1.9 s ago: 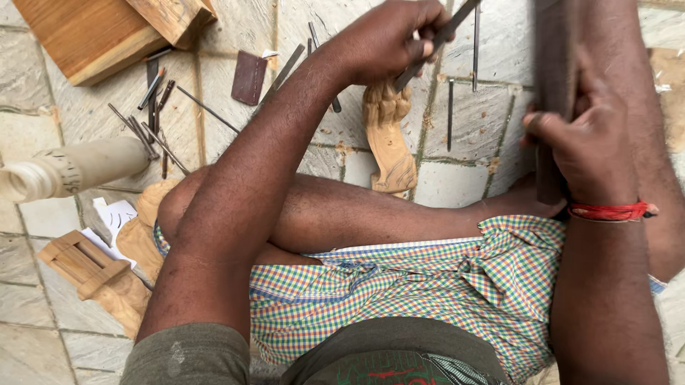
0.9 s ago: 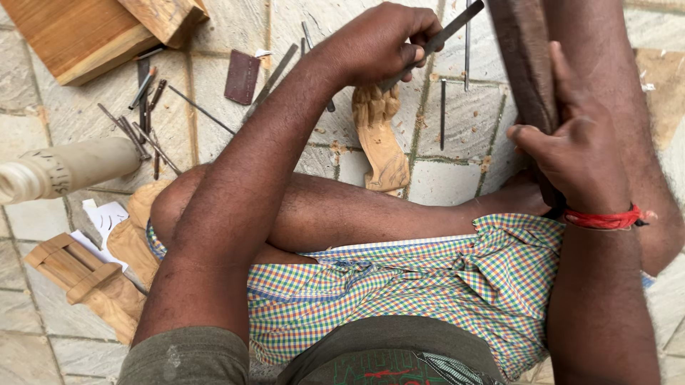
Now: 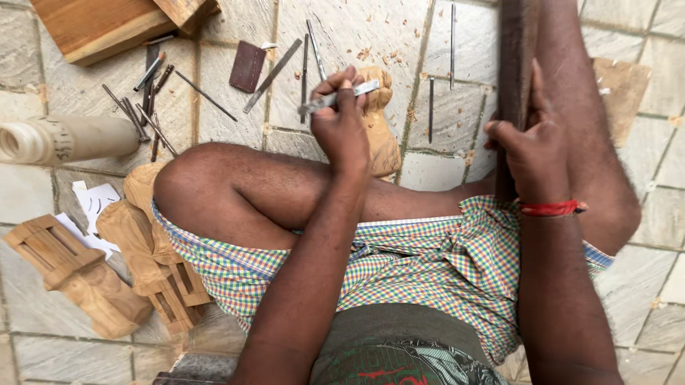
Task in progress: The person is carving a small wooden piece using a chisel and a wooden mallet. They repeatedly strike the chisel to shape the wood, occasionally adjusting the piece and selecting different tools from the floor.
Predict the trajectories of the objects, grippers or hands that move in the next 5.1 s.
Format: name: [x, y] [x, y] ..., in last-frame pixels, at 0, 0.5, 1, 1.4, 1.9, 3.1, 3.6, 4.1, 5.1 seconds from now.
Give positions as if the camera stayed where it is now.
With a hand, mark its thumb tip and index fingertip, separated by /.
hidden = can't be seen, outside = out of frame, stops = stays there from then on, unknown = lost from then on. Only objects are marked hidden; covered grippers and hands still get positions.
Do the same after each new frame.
dark wooden mallet: [516, 75] [388, 80] [329, 96] [306, 94] [292, 95] hidden [290, 89] [320, 90] [299, 93]
flat steel chisel: [340, 96] [339, 97] hidden hidden hidden [367, 77] [365, 80] hidden hidden
left hand: [344, 85]/[344, 78] [361, 90]/[355, 77] [365, 79]/[362, 82] [364, 82]/[364, 84] [364, 79]/[364, 81] [363, 74]/[371, 83] [367, 73]/[375, 84] [368, 76]/[369, 79] [368, 72]/[366, 73]
right hand: [491, 128]/[531, 59] [458, 122]/[440, 54] [367, 111]/[325, 61] [364, 124]/[314, 59] [369, 101]/[319, 56] unknown

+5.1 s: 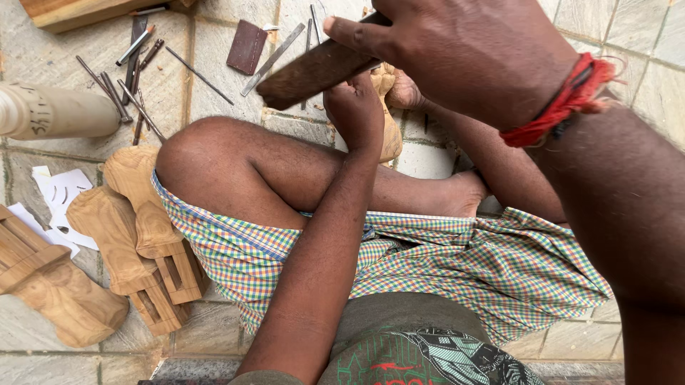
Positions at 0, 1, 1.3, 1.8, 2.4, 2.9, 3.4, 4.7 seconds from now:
dark wooden mallet: [326, 64] [335, 65] [337, 64] [342, 63] [333, 50] [350, 46] [346, 63] [525, 17]
flat steel chisel: hidden [373, 69] [376, 69] [379, 69] [376, 76] [369, 69] hidden [262, 51]
left hand: [357, 66]/[352, 69] [358, 67]/[355, 67] [359, 67]/[358, 67] [358, 66]/[356, 69] [358, 69]/[358, 69] [349, 65]/[348, 73] [356, 69]/[353, 73] [298, 98]/[279, 86]
right hand: [384, 54]/[340, 24] [389, 69]/[353, 31] [387, 55]/[357, 27] [392, 61]/[359, 25] [402, 85]/[378, 17] [414, 68]/[393, 12] [405, 73]/[361, 27] [511, 77]/[541, 53]

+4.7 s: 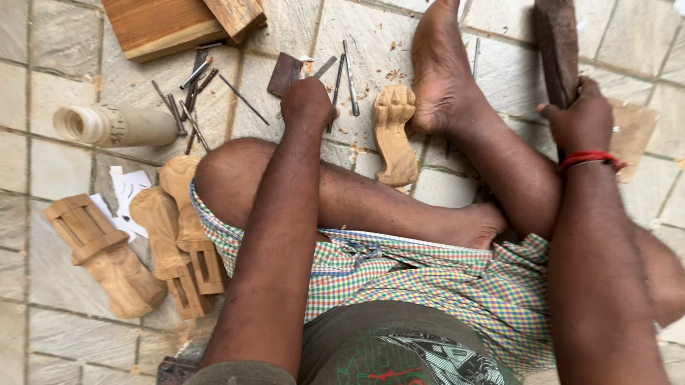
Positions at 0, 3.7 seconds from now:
dark wooden mallet: [559, 53] [479, 28]
flat steel chisel: [307, 73] [305, 111]
thin dark chisel: [337, 88] [379, 69]
left hand: [333, 115]/[318, 103] [413, 83]/[410, 73]
right hand: [541, 109]/[575, 88] [473, 58]/[483, 20]

